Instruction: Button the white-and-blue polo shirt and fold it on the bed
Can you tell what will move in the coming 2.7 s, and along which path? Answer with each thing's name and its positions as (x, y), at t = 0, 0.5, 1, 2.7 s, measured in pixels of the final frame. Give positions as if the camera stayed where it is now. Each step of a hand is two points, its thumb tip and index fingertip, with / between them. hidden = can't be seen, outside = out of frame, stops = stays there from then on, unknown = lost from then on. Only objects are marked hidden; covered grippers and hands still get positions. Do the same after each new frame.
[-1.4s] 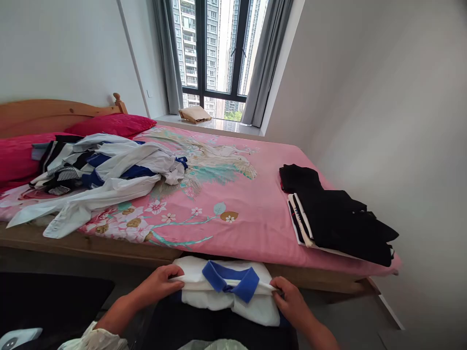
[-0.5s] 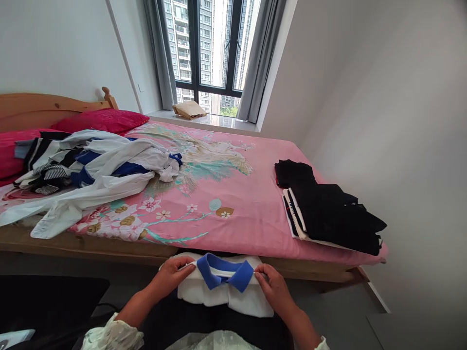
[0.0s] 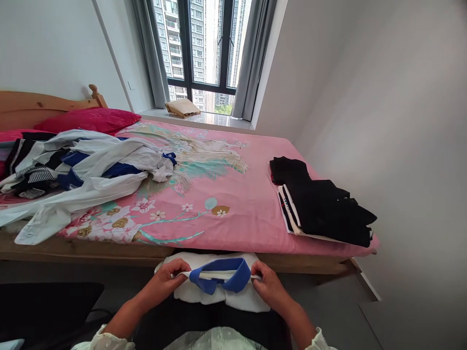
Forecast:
left hand: (189, 273)/(190, 277) (191, 272)/(196, 275) (185, 270)/(180, 277) unknown
right hand: (256, 281)/(253, 276) (249, 273)/(252, 277) (252, 263)/(255, 270) (254, 282)/(256, 287)

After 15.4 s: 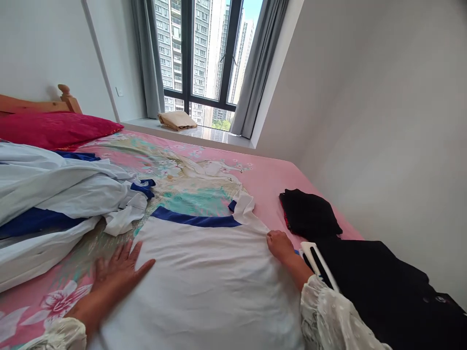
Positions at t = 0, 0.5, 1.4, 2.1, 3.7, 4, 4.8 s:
white-and-blue polo shirt: (201, 284) (196, 279) (202, 275) (194, 279) (198, 276) (200, 283) (199, 301)
left hand: (149, 260)/(137, 243) (155, 215)/(157, 206) (202, 257)/(208, 237) (225, 272)/(224, 246) (167, 210)/(166, 211) (188, 229)/(188, 218) outside
right hand: (269, 237)/(267, 235) (249, 216)/(249, 220) (250, 240)/(249, 230) (260, 247)/(260, 235) (258, 251)/(259, 240) (258, 251)/(260, 241) unknown

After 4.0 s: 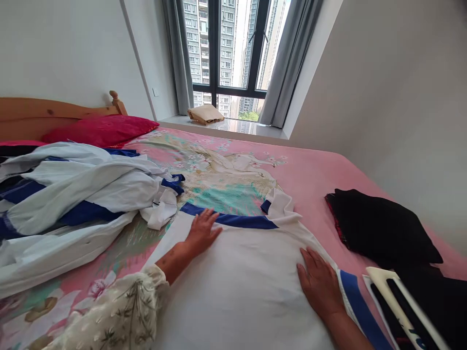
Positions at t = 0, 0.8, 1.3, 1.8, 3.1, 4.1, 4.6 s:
white-and-blue polo shirt: (230, 292) (230, 318) (227, 332) (240, 326) (246, 318) (230, 293) (226, 293)
left hand: (217, 228)/(216, 215) outside outside outside/(151, 336) outside outside outside

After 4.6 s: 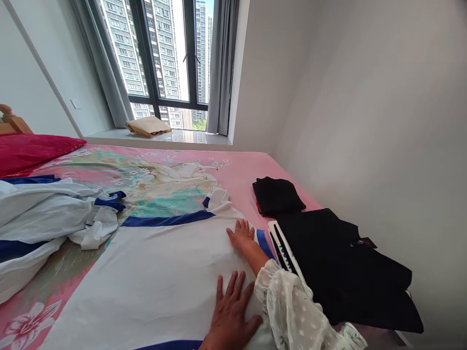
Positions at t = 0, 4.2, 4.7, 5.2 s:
white-and-blue polo shirt: (166, 277) hidden (176, 293) (171, 287)
left hand: (254, 318)/(255, 283) outside outside outside

